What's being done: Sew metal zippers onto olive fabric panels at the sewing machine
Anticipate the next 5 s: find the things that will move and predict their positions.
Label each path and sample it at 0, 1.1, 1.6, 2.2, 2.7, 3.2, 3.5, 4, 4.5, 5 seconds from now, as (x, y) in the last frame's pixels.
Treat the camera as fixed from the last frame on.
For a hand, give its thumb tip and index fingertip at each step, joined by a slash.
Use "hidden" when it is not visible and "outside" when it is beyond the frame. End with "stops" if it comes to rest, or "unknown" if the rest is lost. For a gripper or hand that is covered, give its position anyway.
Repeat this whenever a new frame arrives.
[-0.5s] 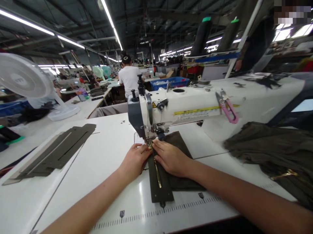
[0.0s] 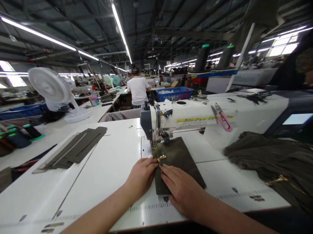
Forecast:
olive fabric panel with zipper and slotted facing: (176, 165) (171, 152) (171, 148) (168, 157) (170, 154) (172, 152) (171, 149) (171, 145) (171, 148) (171, 144)
left hand: (153, 170)/(161, 167) (153, 157)/(158, 156) (151, 157)/(156, 158) (151, 158)/(159, 154) (150, 159)/(158, 155) (151, 162)/(159, 157) (150, 157)/(158, 155) (153, 162)/(157, 156) (154, 161)/(157, 163) (154, 152)/(156, 154)
right hand: (166, 190)/(159, 177) (162, 166)/(155, 164) (158, 160)/(157, 160) (158, 147)/(161, 148) (158, 154)/(159, 151) (162, 173)/(157, 162) (162, 166)/(156, 159) (162, 156)/(160, 159) (165, 163)/(158, 160) (161, 155)/(157, 153)

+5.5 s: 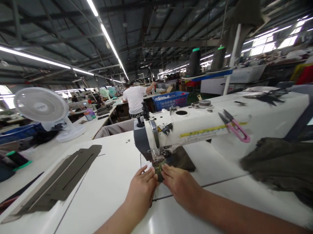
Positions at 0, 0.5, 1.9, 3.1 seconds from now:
olive fabric panel with zipper and slotted facing: (174, 162) (173, 162) (171, 161) (166, 166)
left hand: (157, 180)/(161, 180) (158, 175)/(160, 175) (155, 175)/(158, 173) (158, 177)/(158, 180)
right hand: (166, 179)/(159, 174) (164, 172)/(160, 175) (164, 174)/(165, 166) (164, 175)/(161, 168)

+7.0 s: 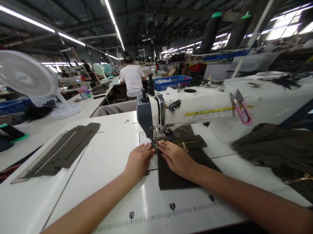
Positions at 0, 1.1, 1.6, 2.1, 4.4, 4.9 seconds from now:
right hand: (163, 154)/(157, 148) (162, 149)/(157, 149) (162, 147)/(158, 150) (162, 148)/(157, 150) outside unknown

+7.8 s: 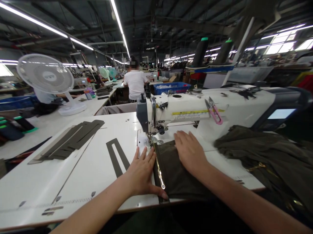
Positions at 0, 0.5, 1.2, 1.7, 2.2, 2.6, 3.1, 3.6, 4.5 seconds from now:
olive fabric panel with gold zipper: (179, 172) (176, 174) (173, 172) (176, 170) (177, 171) (176, 164) (177, 164) (176, 171) (172, 157)
olive slotted facing strip: (119, 159) (119, 159) (130, 184) (159, 173) (157, 176) (154, 171) (153, 171) (156, 175) (156, 162)
left hand: (169, 199)/(158, 152) (159, 208)/(160, 170) (121, 185)/(132, 171) (143, 160)/(147, 157) (148, 159)/(154, 155) (146, 160)/(152, 153) (147, 159)/(153, 152) (146, 159)/(154, 153) (149, 150)/(153, 146)
right hand: (178, 145)/(173, 138) (165, 161)/(158, 150) (162, 162)/(154, 153) (162, 163)/(153, 153) (160, 158)/(153, 149) (157, 156)/(150, 147) (158, 156)/(152, 145) (160, 165)/(153, 150) (161, 157)/(151, 145)

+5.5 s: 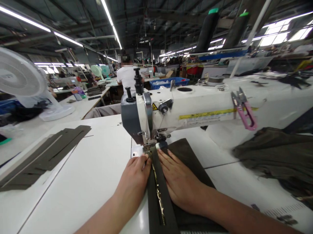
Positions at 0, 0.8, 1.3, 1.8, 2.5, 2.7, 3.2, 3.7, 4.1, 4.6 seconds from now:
olive fabric panel with gold zipper: (182, 185) (178, 172) (177, 176) (179, 174) (173, 157) (171, 154) (171, 154) (170, 155) (170, 154) (168, 152)
olive slotted facing strip: (158, 187) (156, 176) (151, 178) (156, 171) (152, 158) (152, 155) (151, 158) (153, 161) (153, 156) (153, 153)
left hand: (147, 168)/(154, 161) (145, 165)/(150, 163) (143, 173)/(152, 168) (145, 177)/(152, 174) (143, 164)/(151, 162) (144, 163)/(149, 161) (142, 162)/(142, 169) (149, 180)/(152, 175) (152, 178)/(156, 171) (149, 175)/(154, 175)
right hand: (161, 178)/(150, 160) (158, 200)/(149, 174) (160, 216)/(151, 207) (164, 212)/(152, 206) (157, 180)/(153, 183) (155, 174)/(152, 178) (152, 164)/(152, 159) (155, 152)/(153, 155) (155, 152)/(155, 155) (157, 146)/(157, 149)

